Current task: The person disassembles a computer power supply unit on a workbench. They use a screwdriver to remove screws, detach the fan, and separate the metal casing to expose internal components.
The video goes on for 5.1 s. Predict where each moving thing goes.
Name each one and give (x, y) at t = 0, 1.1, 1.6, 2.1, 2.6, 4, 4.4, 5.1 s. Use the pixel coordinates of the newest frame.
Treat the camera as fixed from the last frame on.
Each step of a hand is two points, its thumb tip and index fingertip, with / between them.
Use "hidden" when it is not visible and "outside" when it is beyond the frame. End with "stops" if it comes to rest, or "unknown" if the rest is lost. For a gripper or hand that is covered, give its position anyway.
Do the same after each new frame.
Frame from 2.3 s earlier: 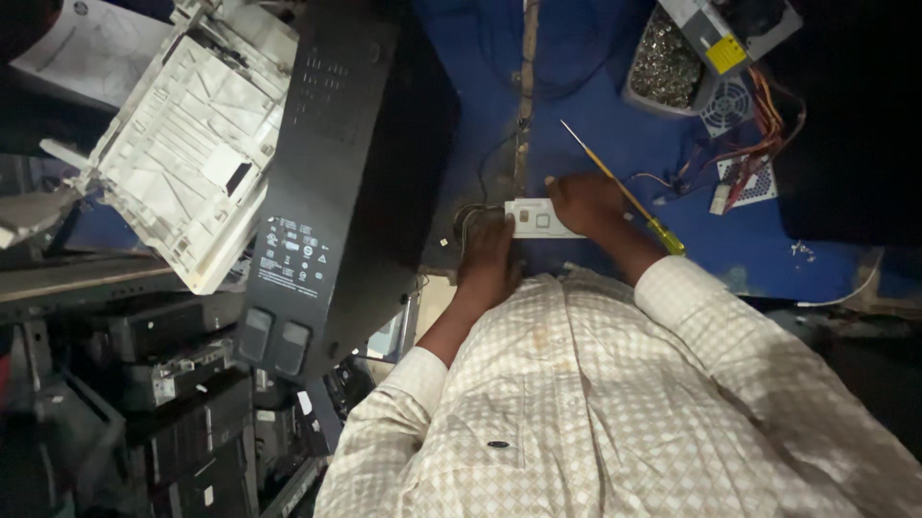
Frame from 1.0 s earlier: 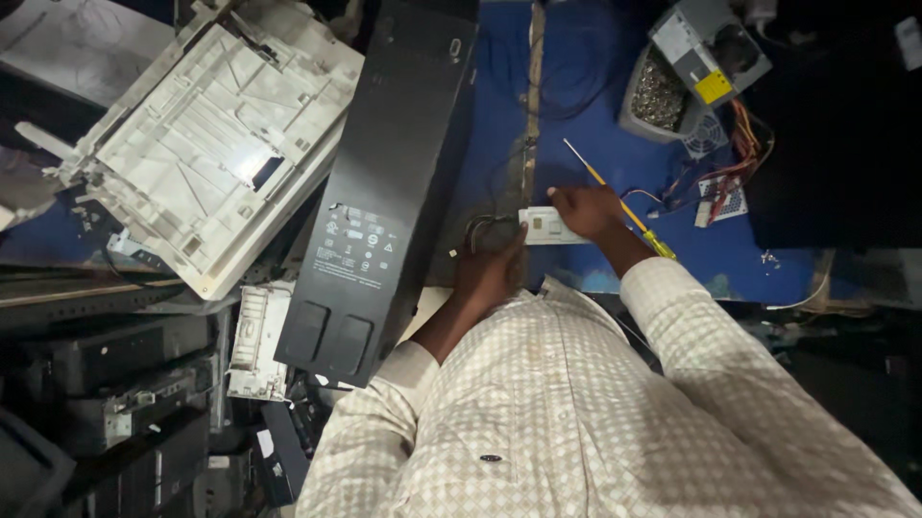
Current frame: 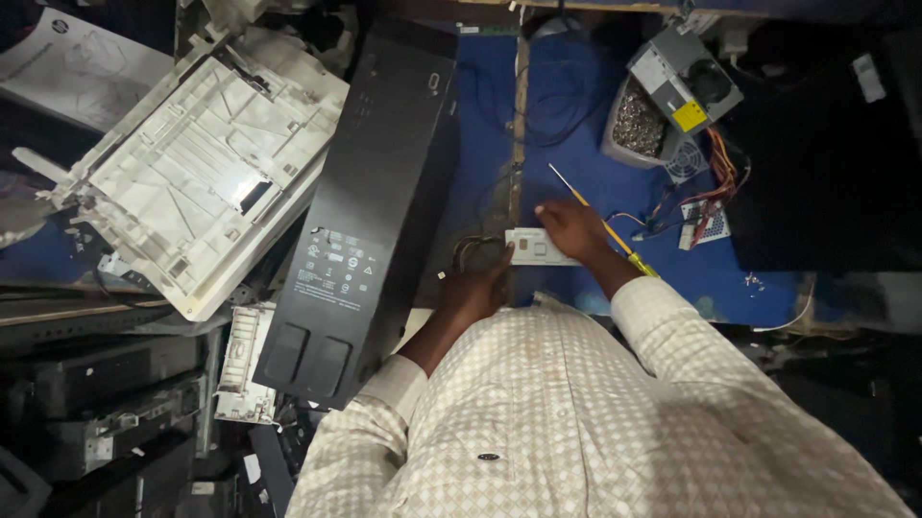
right hand: (538, 209)/(539, 207) (528, 214)/(533, 217) (536, 198)/(531, 194) (527, 214)/(529, 208) (556, 176)/(550, 191) (552, 242)/(565, 215) (558, 269)/(580, 220) (576, 259)/(606, 227)

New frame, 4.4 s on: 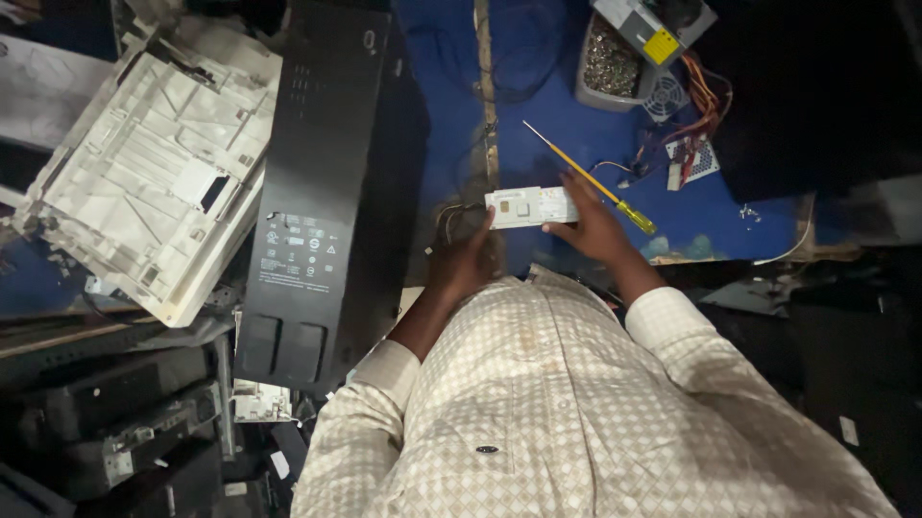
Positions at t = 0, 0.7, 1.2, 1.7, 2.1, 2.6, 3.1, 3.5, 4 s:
silver power supply unit with white label: (530, 207) (532, 205) (513, 215) (500, 218) (501, 217) (504, 214) stops
yellow-handled screwdriver: (596, 184) (596, 184) (586, 190) (592, 192) (656, 147) (648, 123) (613, 138) stops
left hand: (492, 262)/(489, 210) (487, 261)/(483, 207) (477, 259)/(465, 220) (471, 245)/(454, 222) (472, 246)/(452, 219) (476, 247)/(454, 217) (483, 247)/(465, 204) stops
right hand: (547, 230)/(563, 177) (564, 218)/(591, 180) (610, 235)/(624, 220) (607, 221)/(613, 215) (653, 168)/(677, 142) (617, 127)/(623, 122) (592, 125)/(596, 139) (605, 127)/(610, 142) (602, 121)/(604, 128)

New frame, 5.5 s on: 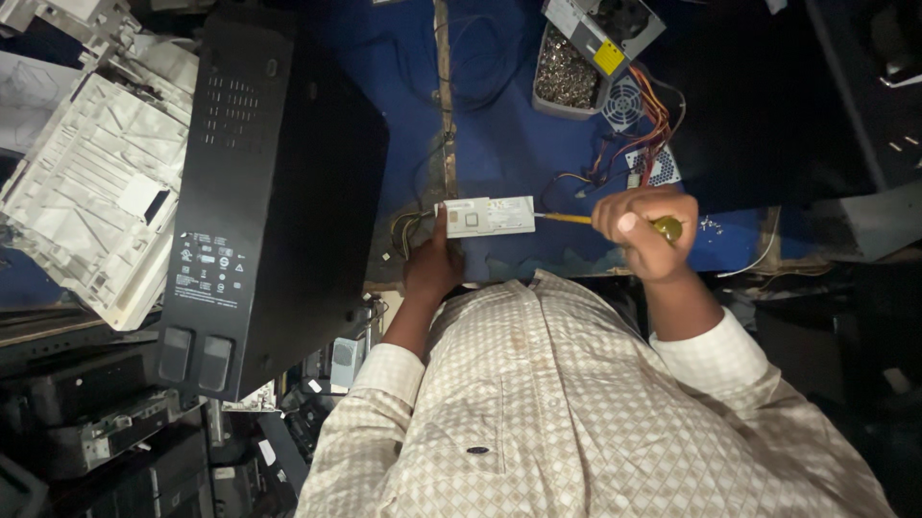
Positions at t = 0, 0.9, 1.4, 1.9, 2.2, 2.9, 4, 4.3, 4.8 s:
silver power supply unit with white label: (487, 217) (485, 218) (487, 217) (487, 217) (489, 216) (489, 217) (501, 216) (518, 213) (527, 209)
yellow-handled screwdriver: (602, 222) (596, 220) (595, 221) (594, 224) (595, 225) (591, 250) (575, 199) (577, 190) (613, 204)
left hand: (458, 257)/(439, 204) (458, 253)/(440, 203) (457, 253)/(438, 205) (459, 253)/(441, 204) (459, 248)/(442, 203) (460, 247)/(443, 202) (460, 235)/(456, 207) (487, 225)/(481, 221) (494, 213)/(494, 215)
right hand: (624, 215)/(646, 244) (610, 218)/(634, 244) (605, 222)/(636, 248) (602, 226)/(633, 252) (598, 231)/(629, 254) (596, 274)/(627, 290) (601, 201)/(580, 184) (605, 190)/(584, 165) (683, 207)/(654, 196)

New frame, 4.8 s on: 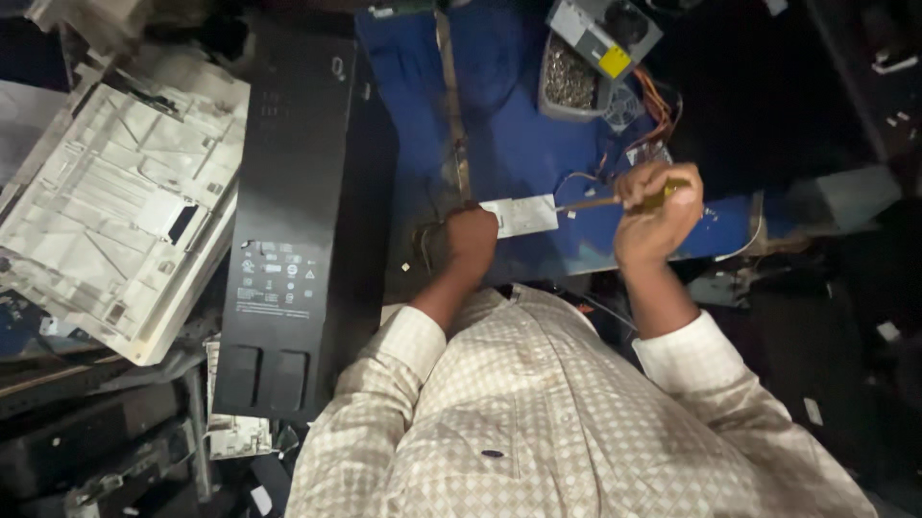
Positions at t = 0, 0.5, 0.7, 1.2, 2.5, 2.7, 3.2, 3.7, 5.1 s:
silver power supply unit with white label: (514, 217) (517, 218) (520, 221) (519, 224) (514, 215) (499, 213) (481, 220) (473, 226) (473, 226)
yellow-handled screwdriver: (622, 199) (616, 187) (618, 188) (617, 191) (610, 186) (608, 191) (569, 185) (548, 191) (519, 215)
left hand: (482, 223)/(482, 225) (488, 216)/(490, 218) (492, 220)/(494, 223) (492, 227)/(493, 229) (503, 228)/(493, 212) (555, 212)/(564, 176) (565, 200)/(561, 185) (533, 219)/(542, 200) (530, 221)/(532, 214)
right hand: (693, 194)/(657, 189) (684, 170)/(648, 171) (684, 171)/(648, 173) (682, 172)/(646, 175) (701, 145)/(631, 181) (655, 199)/(633, 168) (585, 197)/(590, 160) (548, 205)/(570, 185) (564, 203)/(555, 183)

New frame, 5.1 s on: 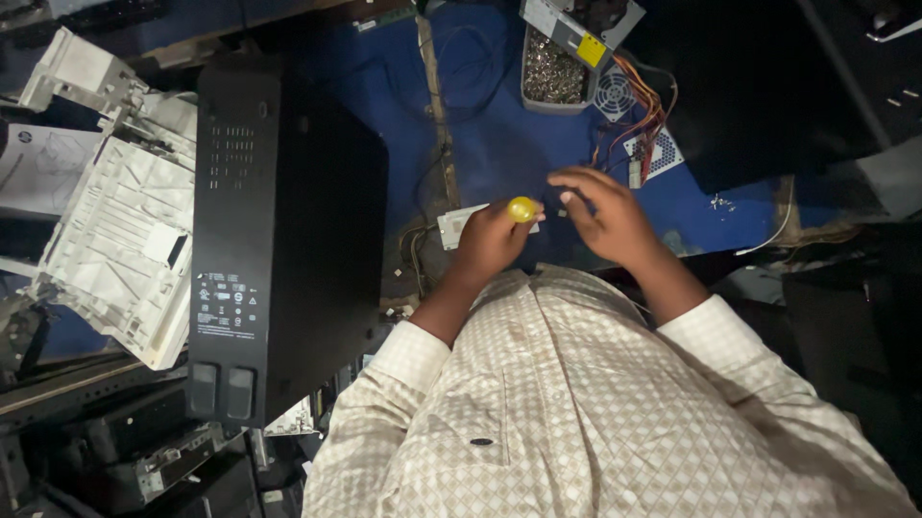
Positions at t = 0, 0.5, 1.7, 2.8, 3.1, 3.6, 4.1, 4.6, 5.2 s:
silver power supply unit with white label: (475, 224) (493, 224) (493, 224) hidden hidden hidden hidden (508, 209) (509, 208)
yellow-handled screwdriver: (523, 211) (488, 220) (417, 269) (415, 220) (418, 221) (419, 217) (421, 229) (452, 193) (475, 185)
left hand: (534, 216)/(537, 209) (524, 221)/(523, 217) (476, 259)/(471, 253) (450, 240)/(448, 221) (433, 238)/(431, 219) (437, 229)/(434, 215) (443, 228)/(435, 220) (450, 229)/(453, 218) (487, 241)/(471, 206)
right hand: (564, 198)/(552, 178) (555, 215)/(545, 215) (891, 119)/(898, 109) (431, 238)/(408, 204) (430, 232)/(408, 206) (430, 227)/(410, 206) (440, 234)/(405, 215) (432, 201)/(431, 192) (465, 191)/(472, 197)

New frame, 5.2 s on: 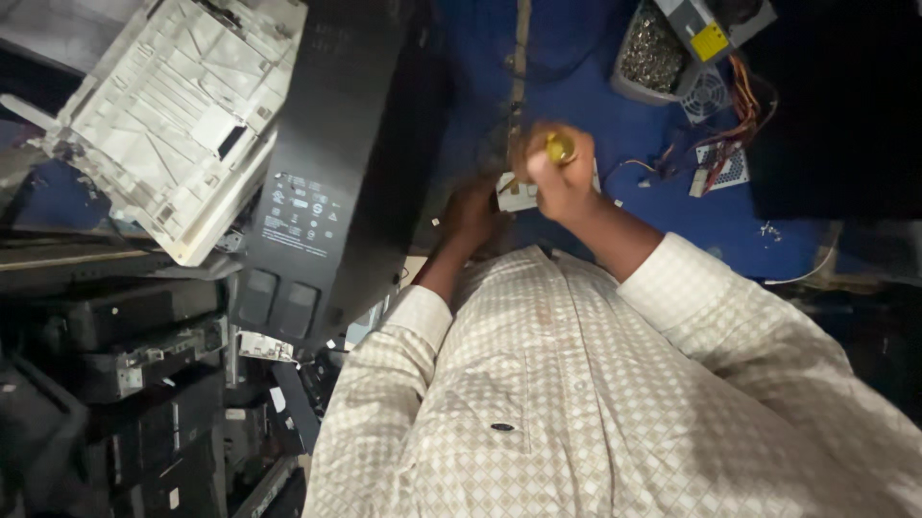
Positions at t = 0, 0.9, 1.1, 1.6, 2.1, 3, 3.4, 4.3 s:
yellow-handled screwdriver: (545, 158) (532, 169) (530, 178) (528, 168) (526, 159) (515, 176) (474, 178) (408, 224)
left hand: (511, 216)/(504, 177) (531, 180)/(524, 166) (537, 182)/(526, 174) (533, 183)/(525, 172) (522, 186)/(518, 170) (523, 192)/(519, 176) (509, 190)/(500, 178) (482, 225)/(474, 213)
right hand: (537, 162)/(533, 170) (549, 174)/(522, 139) (535, 205)/(524, 143) (515, 221)/(524, 154) (523, 216)/(500, 177) (556, 191)/(504, 154) (563, 215)/(551, 184) (586, 202)/(583, 190)

